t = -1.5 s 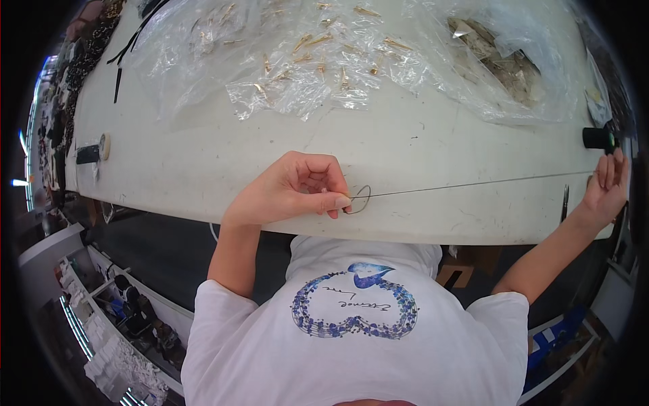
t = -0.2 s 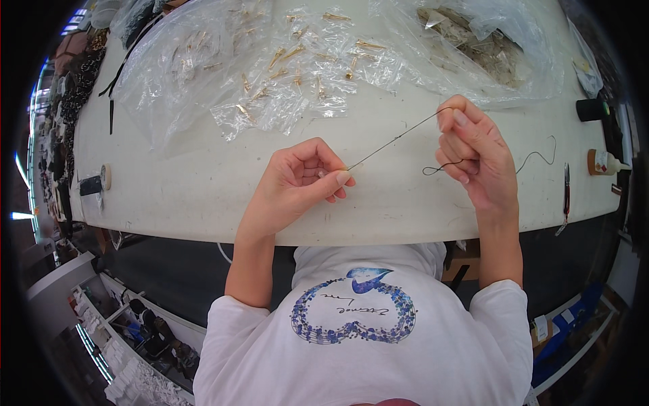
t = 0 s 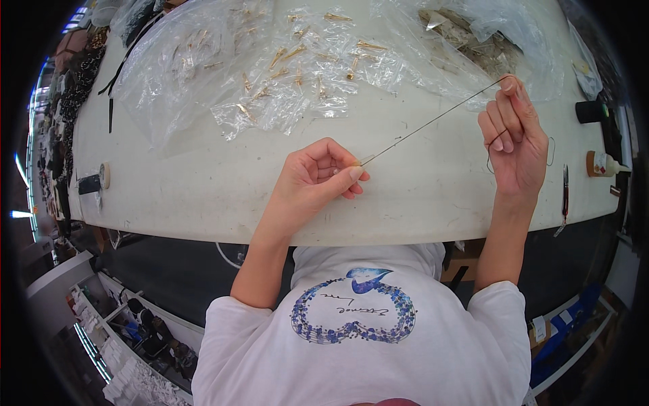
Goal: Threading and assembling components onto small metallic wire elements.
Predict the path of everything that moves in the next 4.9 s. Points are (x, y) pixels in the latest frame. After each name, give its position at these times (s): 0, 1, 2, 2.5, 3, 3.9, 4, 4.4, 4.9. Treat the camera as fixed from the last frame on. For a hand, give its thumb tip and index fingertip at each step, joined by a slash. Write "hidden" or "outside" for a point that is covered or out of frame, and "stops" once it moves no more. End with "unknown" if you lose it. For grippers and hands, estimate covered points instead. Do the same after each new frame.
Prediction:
black thread with needle: (446, 112) (446, 135) (471, 123) (471, 122) (472, 122) (477, 121) (475, 121) (433, 130) (433, 130)
gold hair clip: (358, 167) (377, 172) (361, 164) (367, 161) (373, 163) (372, 161) (370, 161) (358, 155) (327, 148)
red-handled thread snips: (566, 191) (566, 191) (584, 171) (392, 166) (384, 153) (384, 155) (412, 138) (556, 163) (562, 176)
left hand: (358, 175)/(354, 170) (381, 179)/(378, 180) (353, 160)/(363, 147) (360, 163)/(369, 146) (366, 170)/(372, 151) (365, 167)/(371, 152) (366, 164)/(372, 150) (348, 158)/(346, 149) (326, 158)/(313, 152)
right hand: (519, 87)/(505, 91) (492, 79)/(479, 86) (589, 164)/(581, 145) (390, 178)/(394, 168) (390, 164)/(392, 166) (394, 161)/(394, 172) (421, 148)/(409, 154) (563, 156)/(570, 148) (355, 157)/(366, 146)

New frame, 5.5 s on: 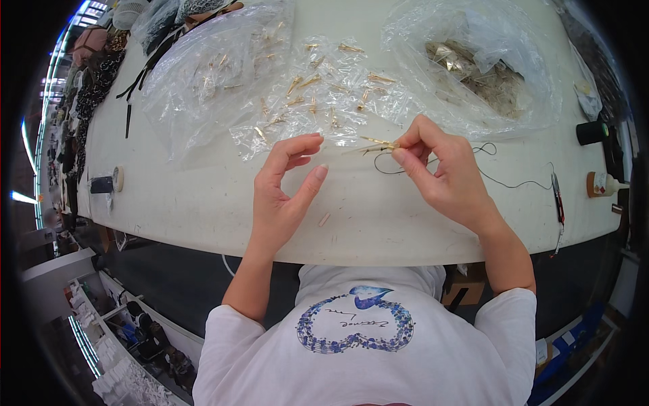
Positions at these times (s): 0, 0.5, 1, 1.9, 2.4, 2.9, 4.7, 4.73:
gold hair clip: (381, 145) (423, 105) (411, 114) (383, 137) (385, 152) (382, 150) hidden hidden
small clear plastic bag: hidden (381, 89) (310, 109) (281, 136) (336, 166) (342, 167) hidden hidden
left hand: (321, 169)/(321, 144) (371, 102)/(380, 86) (296, 102)/(311, 98) (270, 144)/(273, 132) (339, 163)/(340, 159) (339, 167)/(342, 160) (246, 139)/(235, 128) (245, 139)/(234, 128)
right hand: (398, 158)/(407, 158) (437, 121)/(444, 120) (431, 124)/(434, 119) (403, 144)/(404, 134) (409, 157)/(407, 145) (405, 152)/(403, 140) (374, 155)/(361, 153) (373, 154)/(360, 152)

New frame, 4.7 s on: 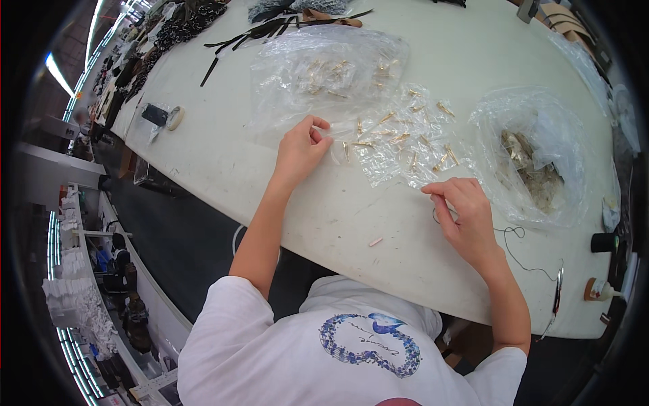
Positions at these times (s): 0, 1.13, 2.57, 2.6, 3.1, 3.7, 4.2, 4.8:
small clear plastic bag: (337, 151) (443, 189) (437, 188) (437, 185) (424, 189) (434, 183) (424, 173) (431, 178)
gold hair clip: (346, 151) hidden hidden hidden hidden (421, 186) (419, 178) (421, 179)
left hand: (331, 141)/(324, 127) (433, 195)/(450, 169) (426, 185)/(434, 178) (426, 184)/(433, 177) (421, 193)/(430, 192) (413, 167)/(421, 178) (411, 176)/(416, 169) (417, 179)/(417, 177)
right hand: (441, 200)/(433, 195) (452, 186)/(449, 190) (443, 202)/(450, 209) (442, 201)/(449, 209) (444, 189)/(445, 184) (460, 188)/(460, 183) (449, 190)/(447, 182) (451, 192)/(440, 184)

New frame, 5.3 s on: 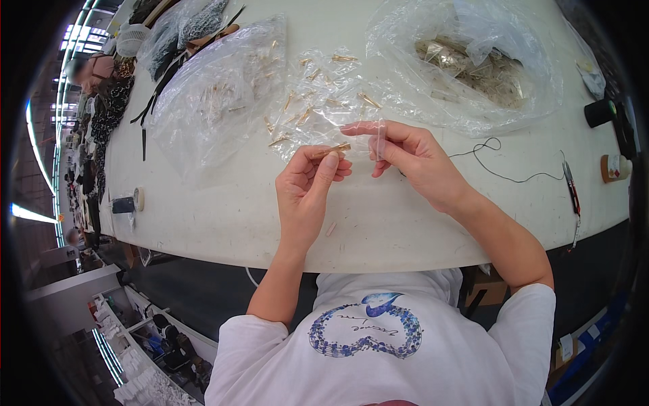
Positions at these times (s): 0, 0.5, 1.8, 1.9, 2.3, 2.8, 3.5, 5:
small clear plastic bag: (355, 140) (348, 147) (352, 158) (352, 158) (349, 158) (353, 162) (269, 176) (272, 180)
gold hair clip: (335, 150) (337, 157) (343, 168) (340, 171) (331, 163) (346, 169) (359, 160) (354, 169)
left hand: (335, 157)/(338, 153) (335, 167)/(337, 165) (346, 176)/(348, 171) (345, 178)/(347, 175) (335, 170)/(333, 169) (347, 184)/(348, 179) (266, 186)/(263, 186) (349, 194)/(352, 179)
right hand: (374, 148)/(354, 144) (373, 154)/(352, 143) (370, 162)/(356, 153) (373, 157)/(357, 149) (366, 170)/(345, 156) (370, 166)/(356, 153) (372, 164)/(365, 155) (355, 185)/(352, 168)

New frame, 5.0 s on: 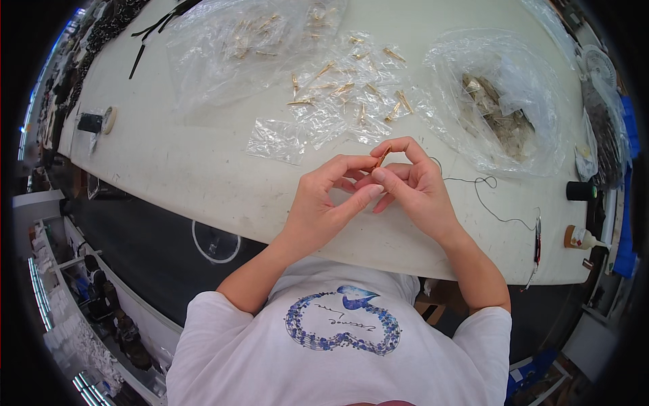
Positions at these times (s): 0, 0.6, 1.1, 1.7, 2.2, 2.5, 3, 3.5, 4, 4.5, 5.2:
small pink tube: (329, 211) (329, 211) (329, 211) (369, 147) (375, 152) (368, 154) (360, 157) (353, 157) (356, 159) (361, 161) (349, 172)
gold hair clip: (381, 159) (329, 185) (318, 156) (334, 147) (363, 151) (367, 152) (367, 151) (358, 148) (360, 148) (365, 152) (354, 159)
left hand: (369, 181)/(374, 168) (322, 200)/(328, 191) (305, 174)/(315, 182) (320, 160)/(329, 176) (351, 164)/(358, 178) (355, 164)/(361, 178) (355, 163)/(360, 177) (343, 161)/(353, 176) (347, 164)/(359, 178) (349, 165)/(360, 180) (342, 175)/(350, 181)
right hand: (379, 175)/(378, 158) (336, 177)/(337, 175) (342, 162)/(341, 154) (377, 155)/(374, 151) (384, 159)/(388, 157) (381, 170)/(392, 171) (376, 175)/(386, 170) (532, 201)/(513, 211) (555, 305)/(519, 320) (566, 360)/(524, 372) (485, 185)/(484, 180)

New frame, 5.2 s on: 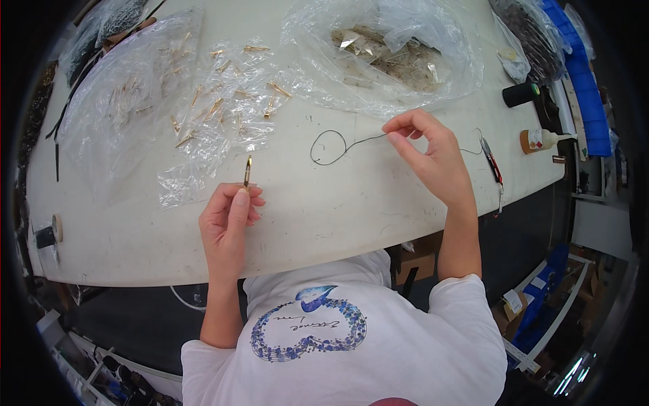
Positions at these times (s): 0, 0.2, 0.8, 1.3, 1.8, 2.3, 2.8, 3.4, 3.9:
black thread with needle: (381, 136) (366, 140) (406, 132) (362, 151) (348, 151) (340, 155) (337, 156) (341, 155) (333, 157)
small pink tube: (249, 186) (271, 189) hidden hidden hidden hidden hidden hidden hidden
gold hair clip: (247, 172) (271, 176) (269, 194) (268, 211) (271, 212) hidden hidden (274, 213) (269, 210)
left hand: (241, 193)/(254, 193) (264, 197)/(271, 193) (298, 168)/(306, 156) (277, 157)/(291, 163) (275, 159)/(285, 149) (292, 173)/(297, 165) (293, 177)/(297, 168) (287, 176)/(289, 170) (277, 161)/(282, 157)
right hand: (398, 133)/(396, 128) (356, 133)/(359, 130) (319, 160)/(325, 156) (322, 145)/(310, 132) (321, 153)/(322, 149) (319, 164)/(314, 153) (310, 170)/(302, 157) (316, 151)/(323, 151) (311, 156)/(320, 155)

